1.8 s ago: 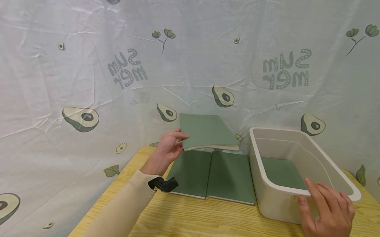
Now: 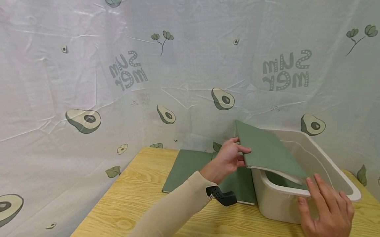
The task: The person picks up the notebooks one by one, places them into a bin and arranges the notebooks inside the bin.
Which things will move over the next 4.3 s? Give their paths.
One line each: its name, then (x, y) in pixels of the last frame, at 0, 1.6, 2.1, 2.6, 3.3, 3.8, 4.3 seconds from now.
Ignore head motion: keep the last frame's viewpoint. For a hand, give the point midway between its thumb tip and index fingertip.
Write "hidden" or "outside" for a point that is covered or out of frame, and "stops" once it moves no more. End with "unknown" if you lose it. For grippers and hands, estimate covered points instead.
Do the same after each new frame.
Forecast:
green notebook: (268, 151) hidden (283, 175) stops

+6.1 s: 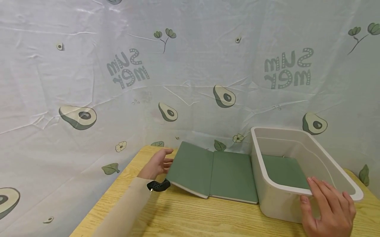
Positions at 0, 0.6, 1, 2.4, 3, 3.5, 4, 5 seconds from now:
green notebook: (192, 169) (192, 168) (192, 168) (214, 147) (227, 138) (236, 139) (253, 151) (286, 163)
left hand: (168, 151) (174, 155) (178, 158) (194, 139) (204, 133) (212, 134) (228, 140) (270, 154)
right hand: (303, 186) (304, 188) (304, 189) (303, 187) (304, 187) (305, 190) (309, 194) (306, 190)

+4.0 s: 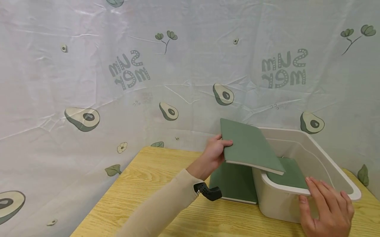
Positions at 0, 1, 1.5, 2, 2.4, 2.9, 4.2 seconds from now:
green notebook: (249, 145) (280, 159) (281, 163) (281, 167) stops
left hand: (227, 137) (267, 150) unknown
right hand: (301, 186) (299, 182) (300, 182) (299, 181) (299, 180) (298, 179) (298, 183)

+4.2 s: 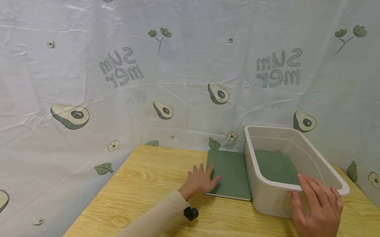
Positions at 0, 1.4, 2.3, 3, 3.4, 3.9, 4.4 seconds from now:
green notebook: (228, 174) (223, 168) (227, 163) (223, 161) (220, 152) (219, 139) (228, 135)
left hand: (212, 170) (204, 155) (214, 155) (209, 155) (204, 147) (201, 134) (208, 130)
right hand: (292, 183) (285, 179) stops

